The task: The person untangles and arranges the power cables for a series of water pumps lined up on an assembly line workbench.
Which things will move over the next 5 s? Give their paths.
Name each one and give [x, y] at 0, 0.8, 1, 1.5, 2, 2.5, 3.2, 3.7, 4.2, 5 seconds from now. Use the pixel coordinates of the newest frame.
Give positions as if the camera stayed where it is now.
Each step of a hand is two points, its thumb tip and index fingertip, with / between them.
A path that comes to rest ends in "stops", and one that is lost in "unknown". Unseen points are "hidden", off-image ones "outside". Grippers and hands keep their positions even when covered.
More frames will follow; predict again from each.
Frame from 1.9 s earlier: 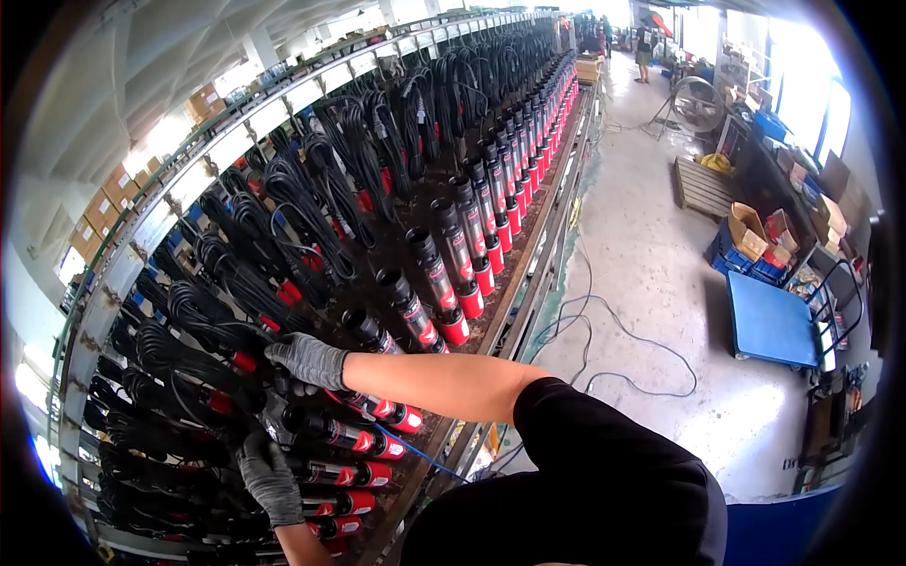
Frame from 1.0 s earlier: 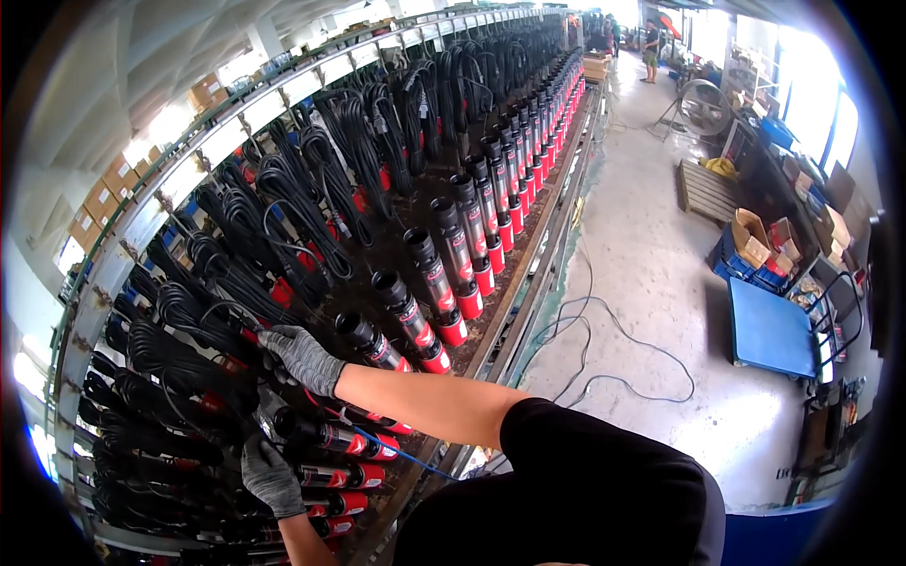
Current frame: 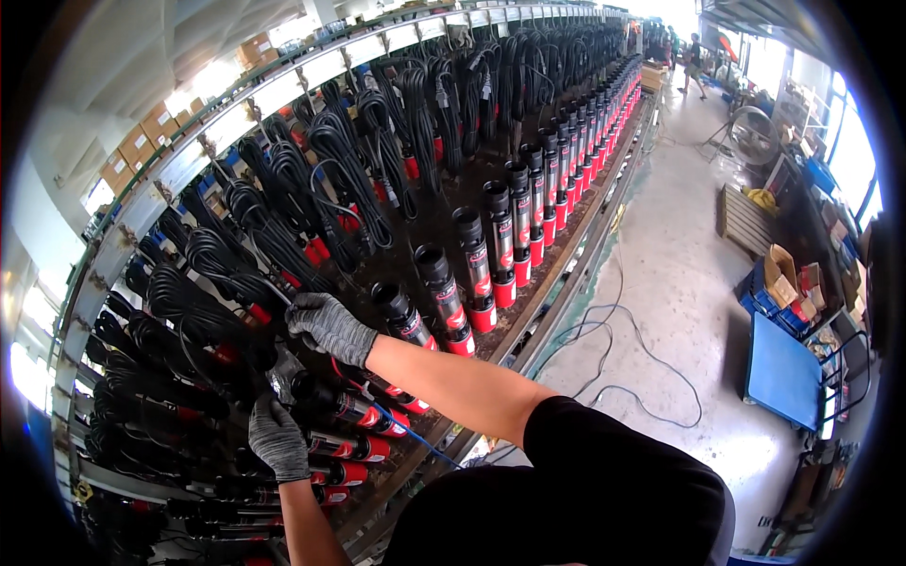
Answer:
red and steel water pump with black top: [334, 444] [339, 446] [342, 449] [350, 452] [360, 455] [363, 466] [361, 459] [365, 458] [362, 456] [338, 438]
test connector with red and blue lead: [300, 325] [295, 324] [292, 323] [292, 305] [293, 313] [291, 314] [295, 306] [296, 308] [292, 309] [294, 320]
left hand: [272, 401]/[269, 396] [271, 405]/[266, 400] [266, 406]/[258, 402] [271, 397]/[259, 395] [285, 425]/[279, 421] [318, 481]/[317, 474] [310, 471]/[311, 464] [297, 461]/[301, 455] [287, 449]/[285, 442] [278, 397]/[276, 384]
right hand: [291, 328]/[287, 321] [280, 323]/[273, 305] [276, 323]/[273, 316] [270, 311]/[266, 298] [276, 315]/[271, 306] [280, 312]/[278, 308] [284, 305]/[282, 304] [283, 307]/[280, 307] [276, 312]/[278, 309] [270, 317]/[272, 318]

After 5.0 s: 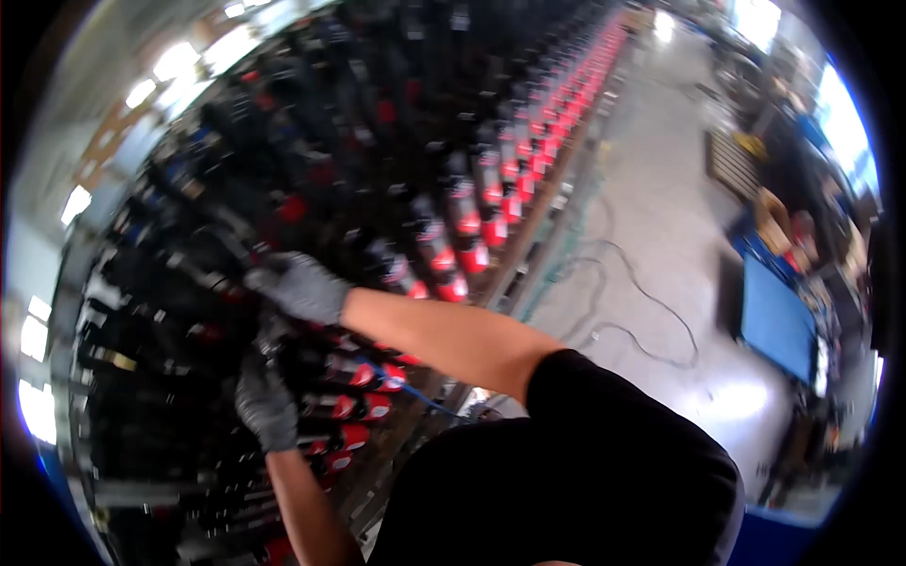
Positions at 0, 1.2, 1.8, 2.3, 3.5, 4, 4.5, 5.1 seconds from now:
red and steel water pump with black top: [328, 405] [302, 424] [297, 417] stops
red and steel water pump with black top: [350, 371] [350, 371] [350, 371] [352, 369] [358, 392] [380, 403] [366, 403] [371, 405]
test connector with red and blue lead: [269, 283] [293, 230] [315, 221] [319, 223] [327, 222] [328, 223] [327, 218] [331, 215]
left hand: [264, 368]/[261, 354] [269, 382]/[273, 373] [294, 351]/[276, 335] [306, 323]/[301, 316] [336, 383]/[334, 378] [394, 419]/[386, 411] [355, 414]/[350, 410] [367, 412]/[358, 407]
right hand: [243, 283]/[247, 284] [265, 224]/[272, 230] [305, 216]/[299, 213] [305, 216]/[306, 225] [313, 217]/[311, 217] [313, 213]/[312, 217] [315, 209]/[310, 218] [318, 204]/[308, 214]

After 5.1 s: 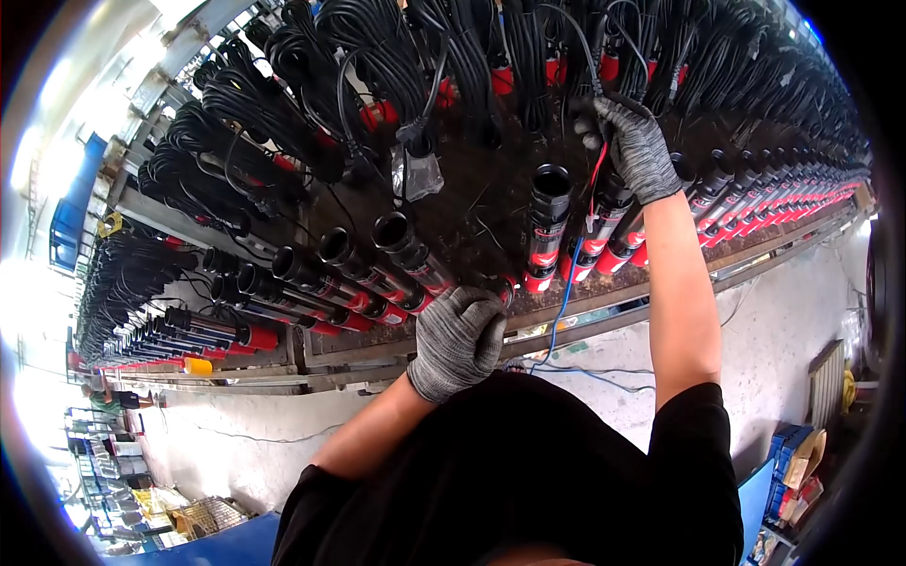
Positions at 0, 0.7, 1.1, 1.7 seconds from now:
red and steel water pump with black top: [488, 304] [496, 317] [503, 317] [516, 324]
left hand: [500, 317]/[499, 307] [522, 334]/[509, 296] [529, 330]/[508, 279] [544, 348]/[534, 296]

